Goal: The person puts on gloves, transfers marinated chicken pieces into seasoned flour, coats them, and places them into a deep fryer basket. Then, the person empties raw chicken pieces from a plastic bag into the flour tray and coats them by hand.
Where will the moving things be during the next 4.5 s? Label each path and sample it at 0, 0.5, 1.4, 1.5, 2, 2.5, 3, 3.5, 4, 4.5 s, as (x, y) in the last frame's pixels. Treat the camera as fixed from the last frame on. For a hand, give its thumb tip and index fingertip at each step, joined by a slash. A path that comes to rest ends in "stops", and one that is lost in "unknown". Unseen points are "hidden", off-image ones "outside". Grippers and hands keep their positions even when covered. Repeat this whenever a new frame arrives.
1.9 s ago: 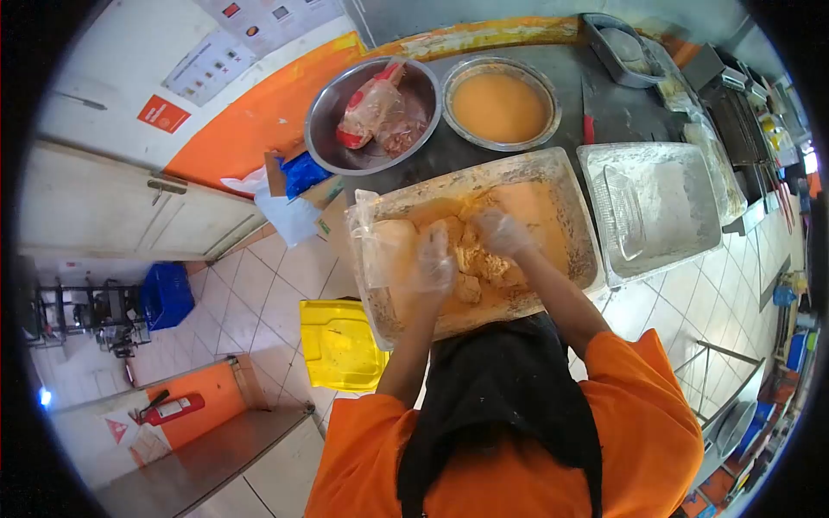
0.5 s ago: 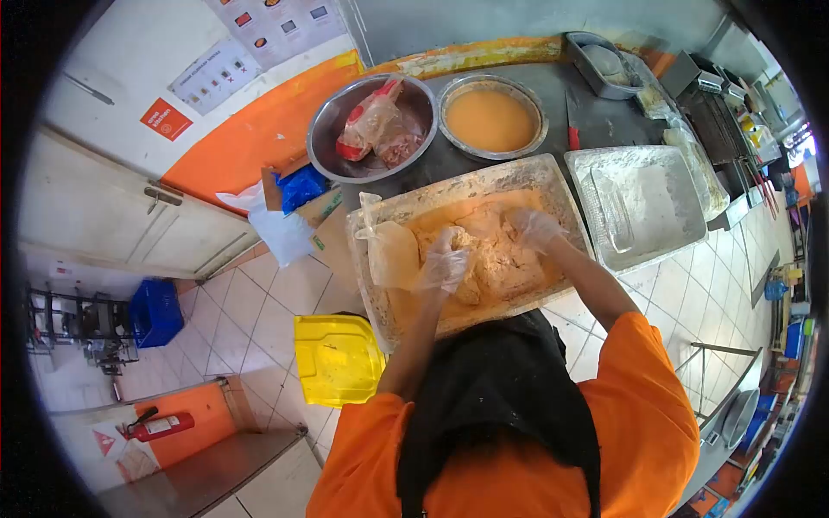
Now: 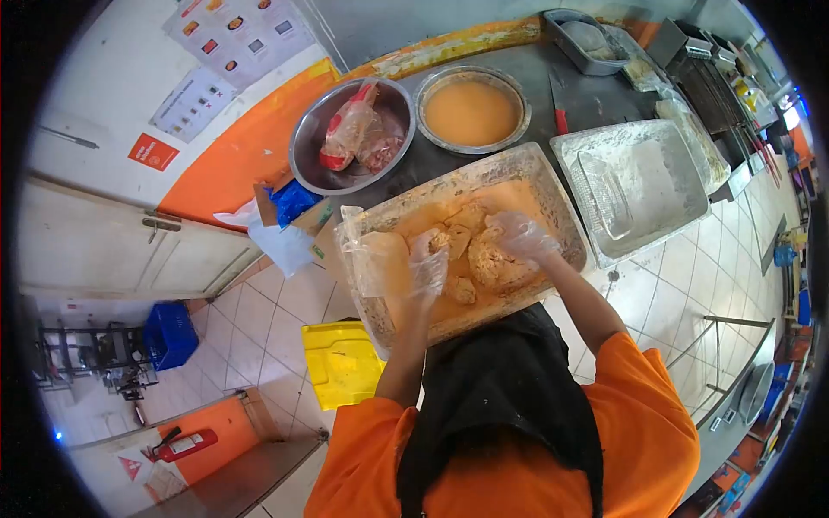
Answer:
breaded chicken piece: (490, 259) (484, 248) (660, 124) (687, 136) (751, 120) hidden hidden hidden hidden hidden
left hand: (447, 248)/(439, 234) (452, 261)/(439, 247) (460, 270)/(451, 242) (472, 254)/(462, 226) (499, 222)/(485, 216) (480, 263)/(466, 259) (470, 282)/(464, 281) (452, 269)/(449, 271) (462, 237)/(452, 234) (425, 233)/(420, 228)
right hand: (497, 238)/(494, 216) (481, 243)/(471, 235) (674, 135)/(669, 116) (697, 142)/(694, 127) (758, 117)/(756, 114) (729, 44)/(726, 41) (647, 101)/(625, 86) (473, 209)/(466, 198) (491, 223)/(475, 203) (497, 219)/(487, 210)

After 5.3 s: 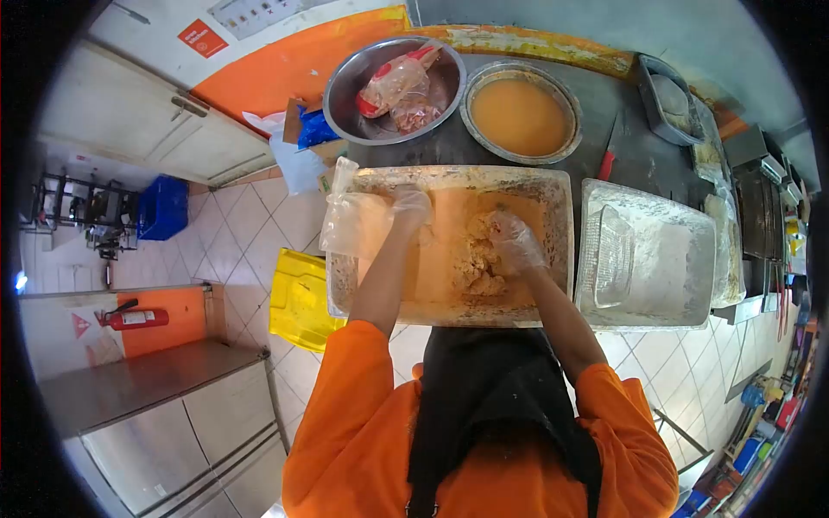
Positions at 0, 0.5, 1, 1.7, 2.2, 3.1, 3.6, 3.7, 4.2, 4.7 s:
handful of breaded chicken pieces: hidden (497, 225) (489, 230) (490, 232) (493, 237) (506, 215) (488, 225) (490, 225) (505, 213) (520, 205)
handful of breaded chicken pieces: hidden (433, 206) (434, 208) (409, 243) (413, 234) (394, 258) (447, 238) (447, 240) (443, 237) (416, 224)
left hand: (419, 206)/(416, 210) (426, 220)/(424, 208) (450, 215)/(439, 208) (402, 224)/(399, 225) (419, 221)/(411, 225) (399, 258)/(395, 256) (447, 238)/(441, 231) (443, 241)/(437, 233) (448, 250)/(442, 231) (425, 231)/(422, 225)
right hand: (496, 228)/(495, 216) (506, 230)/(505, 222) (498, 237)/(500, 223) (497, 228)/(498, 232) (500, 241)/(502, 232) (522, 213)/(519, 214) (497, 230)/(494, 224) (502, 228)/(499, 222) (523, 220)/(521, 210) (521, 212)/(520, 209)

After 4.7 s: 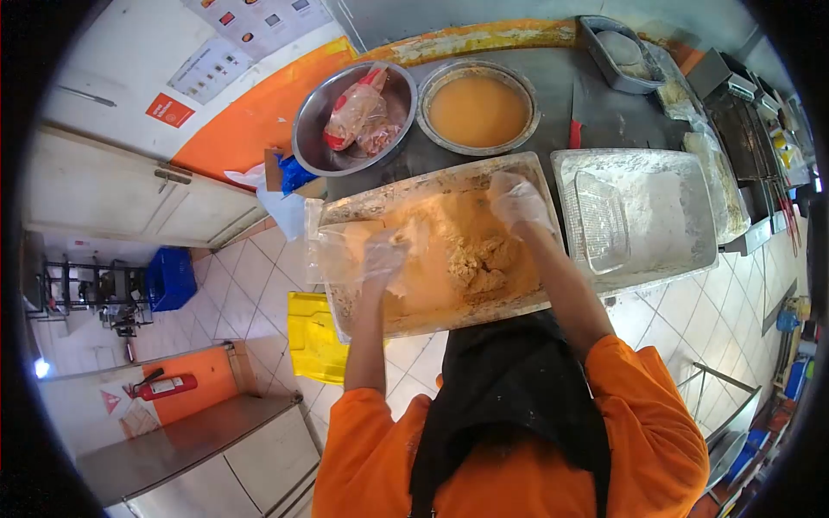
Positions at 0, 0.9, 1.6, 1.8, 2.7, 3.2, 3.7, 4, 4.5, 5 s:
handful of breaded chicken pieces: (500, 197) (623, 139) (786, 171) (780, 165) (752, 157) (752, 157) (752, 157) (752, 157) hidden hidden
handful of breaded chicken pieces: (404, 240) (532, 141) (726, 125) (748, 123) (745, 126) (745, 129) (745, 129) (745, 129) hidden hidden
left hand: (409, 243)/(407, 239) (566, 140)/(555, 122) (754, 131)/(748, 125) (772, 131)/(767, 125) (761, 115)/(751, 103) (775, 95)/(770, 95) (653, 232)/(644, 208) (512, 287)/(498, 267) (459, 272)/(449, 269) (461, 270)/(454, 258)
right hand: (496, 201)/(495, 199) (681, 137)/(676, 133) unknown

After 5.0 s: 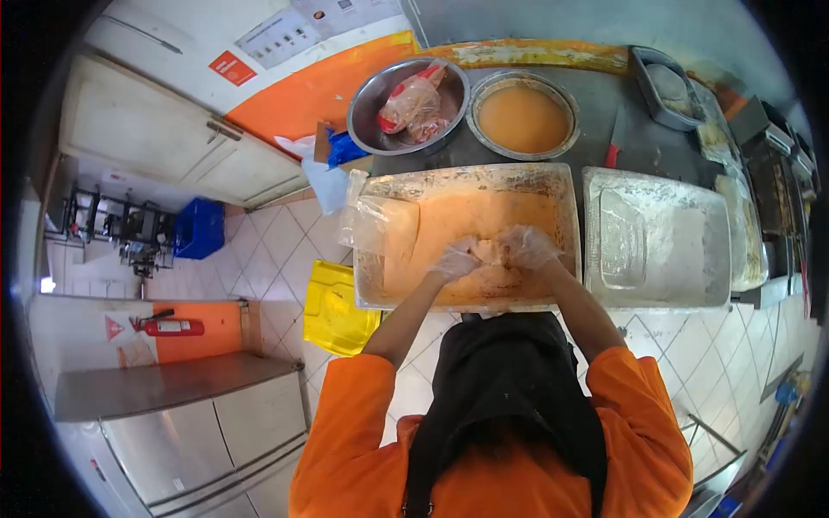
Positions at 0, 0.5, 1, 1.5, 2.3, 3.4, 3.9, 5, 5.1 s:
heap of breaded chicken pieces: (484, 251) (469, 252) (458, 238) (460, 220) (451, 222) (437, 229) (438, 232) (403, 244) (394, 249)
handful of breaded chicken pieces: hidden hidden hidden (487, 285) (482, 277) (517, 272) (511, 252) (517, 227) (555, 218)
left hand: (482, 259)/(478, 248) (452, 263)/(450, 258) (445, 251)/(438, 248) (430, 217)/(443, 212) (424, 217)/(443, 203) (394, 232)/(415, 213) (395, 241)/(414, 221) (357, 258)/(373, 238) (351, 265)/(368, 242)
right hand: (508, 245)/(505, 238) (508, 241)/(509, 231) (517, 242)/(523, 227) (484, 198)/(490, 193) (484, 268)/(485, 263) (512, 257)/(515, 252) (515, 262)/(514, 251) (521, 211)/(524, 202) (553, 203)/(556, 193)

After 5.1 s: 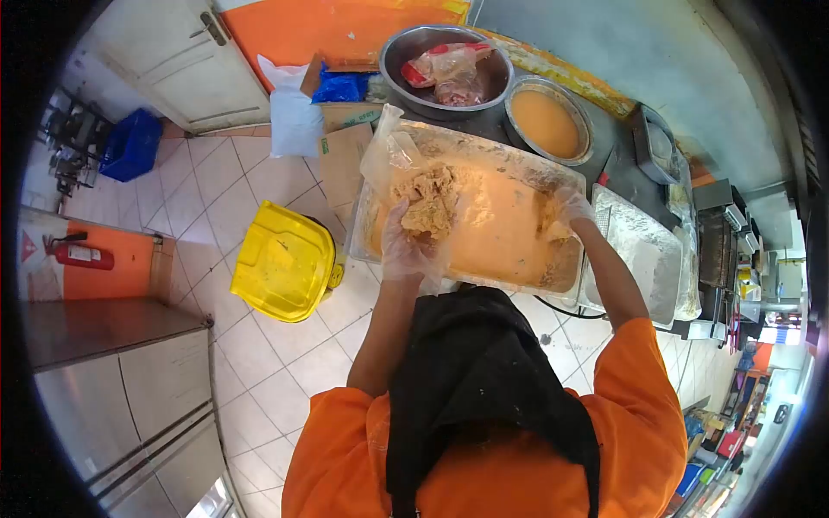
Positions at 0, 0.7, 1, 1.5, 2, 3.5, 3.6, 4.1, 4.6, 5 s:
heap of breaded chicken pieces: (427, 199) (508, 223) (602, 250) (639, 262) (702, 260) (727, 264) (727, 264) hidden hidden hidden
handful of breaded chicken pieces: (554, 218) (658, 213) (702, 275) (727, 304) (747, 287) (726, 279) (726, 279) hidden hidden hidden
left hand: (404, 199)/(424, 180) (512, 213)/(523, 203) (626, 248)/(634, 243) (667, 267)/(666, 259) (724, 262)/(721, 258) (744, 259)/(745, 255) (741, 269)/(742, 260) (707, 352)/(713, 331) (636, 332)/(645, 306) (533, 285)/(542, 256)
right hand: (554, 204)/(556, 197) (671, 210)/(673, 198) (711, 260)/(709, 257) (737, 295)/(736, 293) (757, 277)/(757, 275) (742, 249)/(746, 247) (748, 246)/(753, 239) (732, 265)/(724, 266) (667, 250)/(660, 243) (565, 210)/(562, 190)

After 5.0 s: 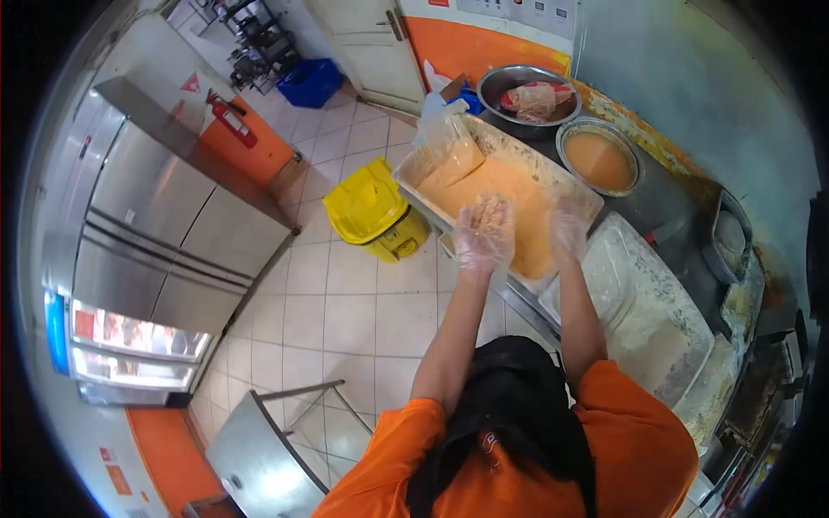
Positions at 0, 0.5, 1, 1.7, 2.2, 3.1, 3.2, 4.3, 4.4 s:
clear plastic bag of raw chicken: (536, 107) (536, 107) (536, 107) (536, 107) (530, 113) (500, 93) (502, 112) (469, 132) (471, 134)
left hand: (464, 206)/(486, 194) (458, 162)/(468, 166) (471, 159)/(478, 170) (470, 164)/(477, 172) (471, 157)/(480, 165) (483, 96)/(501, 102) (483, 109)/(507, 124) (458, 135)/(470, 114) (458, 138)/(470, 114)
right hand: (552, 200)/(557, 185) (518, 204)/(521, 208) (552, 78)/(543, 83) (550, 84)/(552, 94) (536, 94)/(542, 99) (526, 45)/(530, 44) (535, 58)/(539, 58) (477, 146)/(485, 133) (475, 145)/(488, 131)

